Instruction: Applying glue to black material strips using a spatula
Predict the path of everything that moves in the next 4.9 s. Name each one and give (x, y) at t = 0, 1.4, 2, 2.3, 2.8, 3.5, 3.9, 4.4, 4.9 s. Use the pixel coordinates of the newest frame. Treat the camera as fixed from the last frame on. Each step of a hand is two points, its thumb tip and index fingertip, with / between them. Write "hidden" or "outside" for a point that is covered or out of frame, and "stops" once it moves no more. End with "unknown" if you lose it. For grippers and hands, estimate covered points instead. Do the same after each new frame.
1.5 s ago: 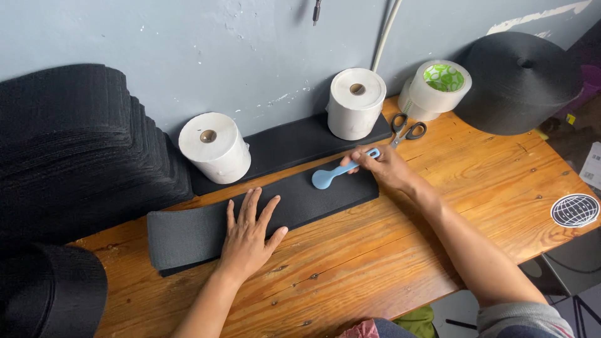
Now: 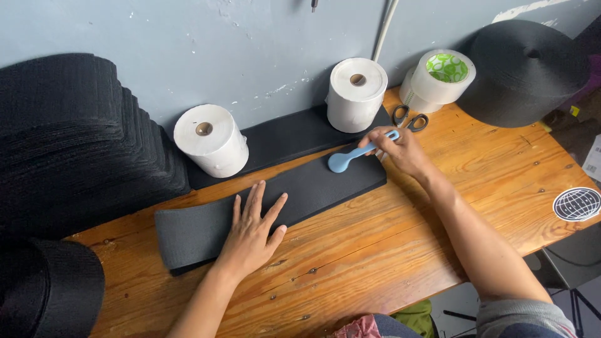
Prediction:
light blue long-handled brush: (361, 151) (352, 152) (353, 153) (358, 147) (361, 149) (335, 166) (362, 146) (359, 145) (354, 145)
black strip with rounded corners: (274, 201) (288, 199) (289, 200) (291, 196) stops
left hand: (285, 227)/(286, 196) (284, 230)/(275, 195) stops
right hand: (369, 136)/(361, 145) (362, 137)/(352, 147) (365, 135)/(354, 142) (365, 133)/(355, 142) (372, 129)/(361, 141) (342, 159)/(331, 167) (381, 125)/(366, 141) (373, 129)/(360, 136) (369, 129)/(356, 137)

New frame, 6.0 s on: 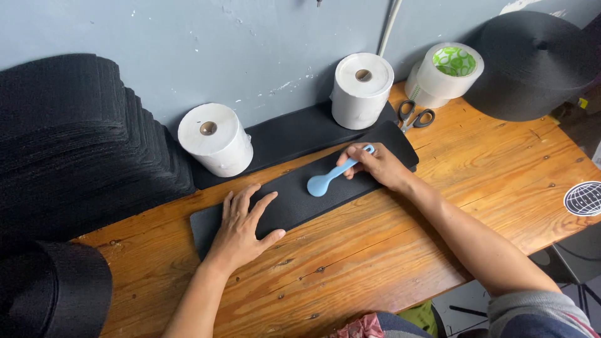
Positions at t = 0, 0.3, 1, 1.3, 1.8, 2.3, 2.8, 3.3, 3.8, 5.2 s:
light blue long-handled brush: (339, 170) (366, 153) (339, 164) (347, 148) (331, 165) (338, 161) (364, 141) (360, 141) (345, 143) (337, 154)
left hand: (283, 232)/(276, 194) (283, 233)/(275, 195) (282, 233)/(275, 195) (283, 233)/(275, 194) (280, 234)/(276, 195) (287, 232)/(281, 197) (267, 243)/(262, 202) (251, 245)/(243, 208) (251, 245)/(244, 206) (229, 233)/(207, 201)
right hand: (347, 149)/(339, 163) (374, 132)/(364, 144) (348, 148)/(340, 156) (359, 135)/(348, 142) (341, 152)/(332, 159) (347, 144)/(337, 155) (378, 123)/(365, 132) (377, 122)/(362, 137) (359, 124)/(345, 138) (350, 137)/(338, 151)

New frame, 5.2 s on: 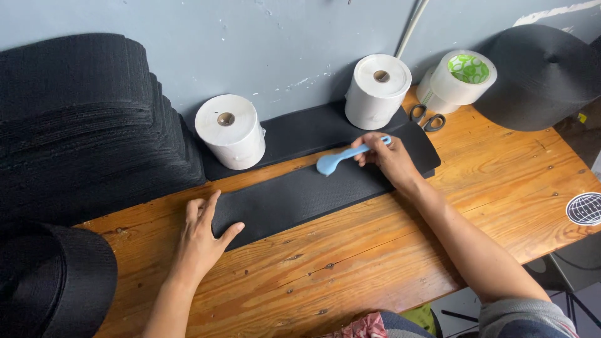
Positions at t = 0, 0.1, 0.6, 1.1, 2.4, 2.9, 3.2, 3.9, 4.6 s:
light blue long-handled brush: (351, 152) (342, 168) (349, 157) (343, 162) (345, 153) (347, 154) (341, 171) (347, 153) (320, 168)
black strip with rounded corners: (327, 187) (329, 188) (334, 186) (342, 181) (344, 179) (348, 179) (353, 177) stops
left hand: (240, 226)/(219, 192) (238, 225)/(217, 192) (242, 255)/(230, 200) (251, 246)/(244, 203) (252, 241)/(247, 201) (259, 241)/(252, 202) (265, 240)/(257, 202) stops
right hand: (366, 137)/(352, 150) (353, 149)/(341, 164) (362, 140)/(348, 152) (356, 144)/(344, 157) (360, 139)/(347, 148) (362, 137)/(348, 149) (351, 151)/(341, 165) (362, 137)/(350, 148) (332, 155)/(320, 165)

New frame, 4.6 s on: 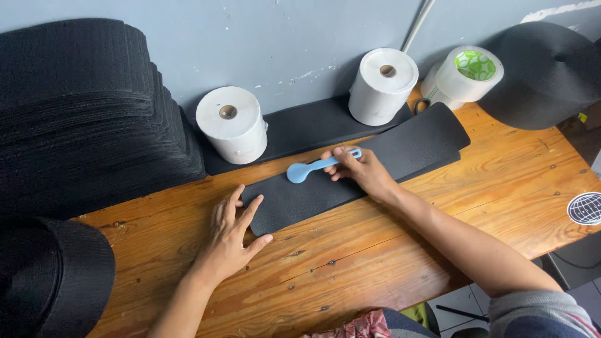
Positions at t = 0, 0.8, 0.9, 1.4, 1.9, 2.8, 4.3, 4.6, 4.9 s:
light blue long-handled brush: (323, 163) (327, 155) (320, 166) (312, 176) (309, 190) (307, 167) (291, 194) (296, 192) (352, 152)
black strip with rounded corners: (358, 172) (360, 171) (359, 172) (361, 171) (360, 170) (361, 171) (360, 172) (354, 176) (334, 183)
left hand: (270, 237)/(261, 198) (271, 239)/(252, 187) (271, 238)/(252, 186) (272, 237)/(251, 186) (271, 239)/(250, 186) (256, 221)/(251, 188) (250, 221)/(238, 181) (244, 221)/(230, 182) (223, 213)/(224, 187)
right hand: (336, 151)/(323, 160) (339, 139)/(328, 149) (331, 149)/(321, 159) (322, 158)/(312, 169) (316, 167)/(307, 179) (319, 160)/(309, 162) (306, 188)/(293, 186) (309, 181)/(298, 185) (361, 129)/(352, 143)

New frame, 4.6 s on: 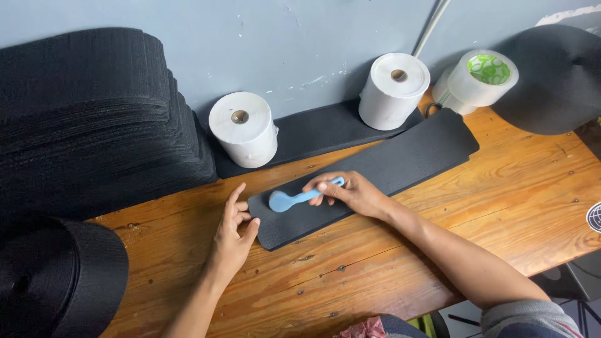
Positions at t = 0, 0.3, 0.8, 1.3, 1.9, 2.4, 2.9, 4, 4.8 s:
light blue long-handled brush: (306, 195) (362, 156) (414, 139) (476, 106) (459, 152) (434, 148) (450, 162) stops
black strip with rounded corners: (364, 180) (344, 187) (328, 191) (305, 193) (310, 193) (312, 189) (311, 187) (316, 188) (313, 181)
left hand: (254, 224)/(240, 186) (234, 216)/(234, 190) (221, 216)/(224, 194) (198, 213)/(200, 190) (203, 205)/(199, 220) (201, 203)/(200, 214) (189, 201)/(198, 184) (194, 206)/(208, 192) (193, 202)/(186, 195)
right hand: (319, 185)/(308, 188) (372, 133)/(362, 147) (421, 110)/(414, 132) (466, 102)/(456, 122) (405, 155)/(420, 152) (406, 153)/(403, 151) (414, 149)/(421, 160) (417, 148)/(402, 150) (414, 142)/(410, 154)

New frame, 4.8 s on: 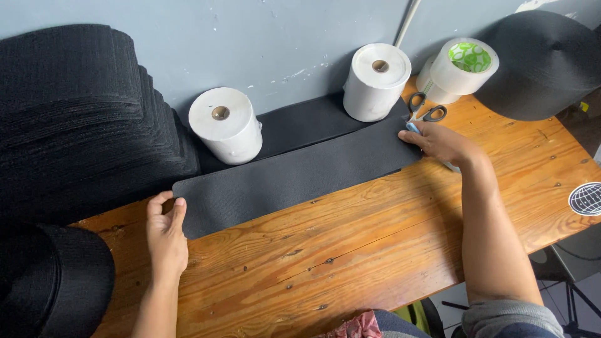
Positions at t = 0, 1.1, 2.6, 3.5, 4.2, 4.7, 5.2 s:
light blue long-handled brush: (432, 147) (413, 139) (418, 133) (446, 146) (438, 151) (424, 134) (445, 142)
black strip with rounded corners: (300, 176) (294, 176) (303, 178) (317, 177) stops
left hand: (179, 201)/(172, 195) (180, 210)/(181, 188) (197, 215)/(192, 197) (201, 208)/(197, 208) (202, 209)/(201, 209) (206, 213)/(202, 212) (207, 213)/(202, 207)
right hand: (399, 133)/(396, 145) (388, 141)/(406, 150) (397, 140)/(422, 142) (413, 127)/(429, 140) (404, 138)/(419, 144) (407, 135)/(417, 141) (405, 133)/(417, 132)

